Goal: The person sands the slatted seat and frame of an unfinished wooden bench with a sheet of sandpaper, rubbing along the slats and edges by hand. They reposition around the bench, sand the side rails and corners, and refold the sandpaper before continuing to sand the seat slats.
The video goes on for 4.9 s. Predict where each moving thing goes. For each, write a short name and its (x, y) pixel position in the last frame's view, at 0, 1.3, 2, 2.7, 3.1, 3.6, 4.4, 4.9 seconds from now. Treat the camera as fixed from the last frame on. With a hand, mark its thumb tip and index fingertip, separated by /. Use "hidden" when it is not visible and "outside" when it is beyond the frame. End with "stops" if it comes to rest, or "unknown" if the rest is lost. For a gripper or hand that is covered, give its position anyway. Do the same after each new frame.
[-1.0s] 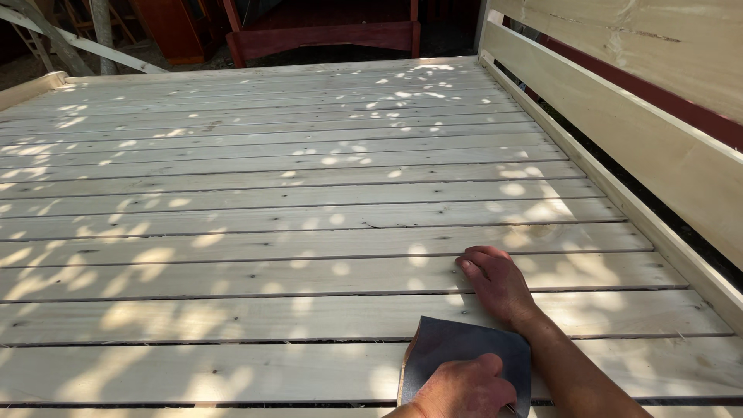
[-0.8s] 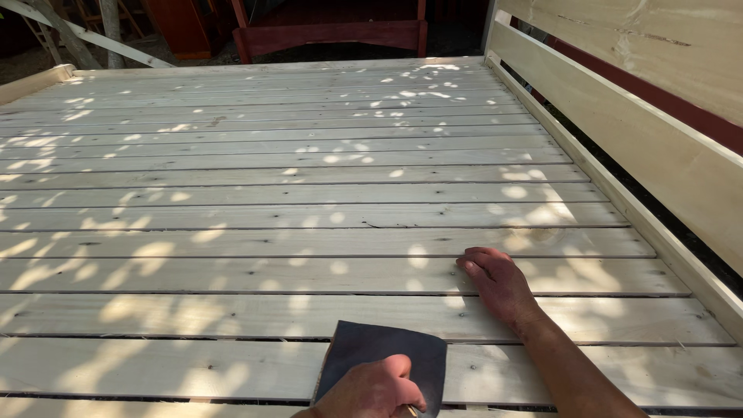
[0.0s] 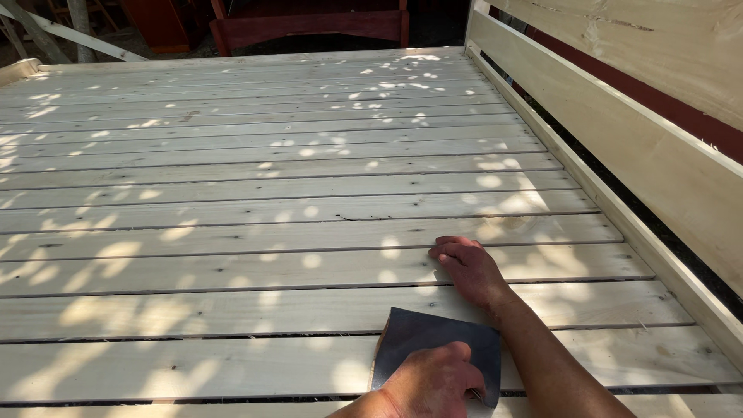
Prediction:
dark gray sandpaper sheet: (437, 355) (382, 306) (392, 311) stops
left hand: (465, 404)/(475, 400) (419, 315)/(428, 308) (428, 323)/(437, 319) stops
right hand: (443, 259)/(432, 255) (480, 399)/(473, 392) (482, 402)/(480, 400) (466, 397)/(461, 397) (474, 396)/(471, 390) (472, 397)/(473, 395) (467, 406)/(452, 378) (465, 406)/(466, 394)

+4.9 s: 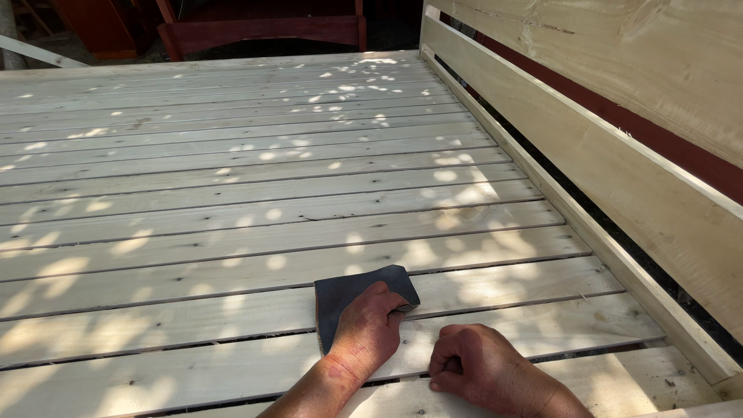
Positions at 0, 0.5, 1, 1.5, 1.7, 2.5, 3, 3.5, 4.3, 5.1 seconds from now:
dark gray sandpaper sheet: (362, 307) (361, 306) (363, 306) (361, 306) (361, 306) (362, 307) (360, 306) (363, 306) (362, 307) (362, 329)
left hand: (398, 314)/(405, 309) (398, 314)/(406, 309) (399, 314)/(406, 309) (399, 314)/(406, 309) (398, 314)/(405, 309) (397, 314)/(406, 308) (396, 315)/(404, 309) (398, 316)/(406, 311) (399, 315)/(404, 309) (389, 354)/(402, 349)
right hand: (436, 389)/(436, 378) (437, 370)/(441, 371) (443, 390)/(426, 377) (430, 377)/(431, 374) (432, 370)/(438, 372) (441, 387)/(434, 381) (438, 376)/(442, 373) (465, 334)/(469, 333) (448, 378)/(452, 375) (479, 322)/(487, 329)

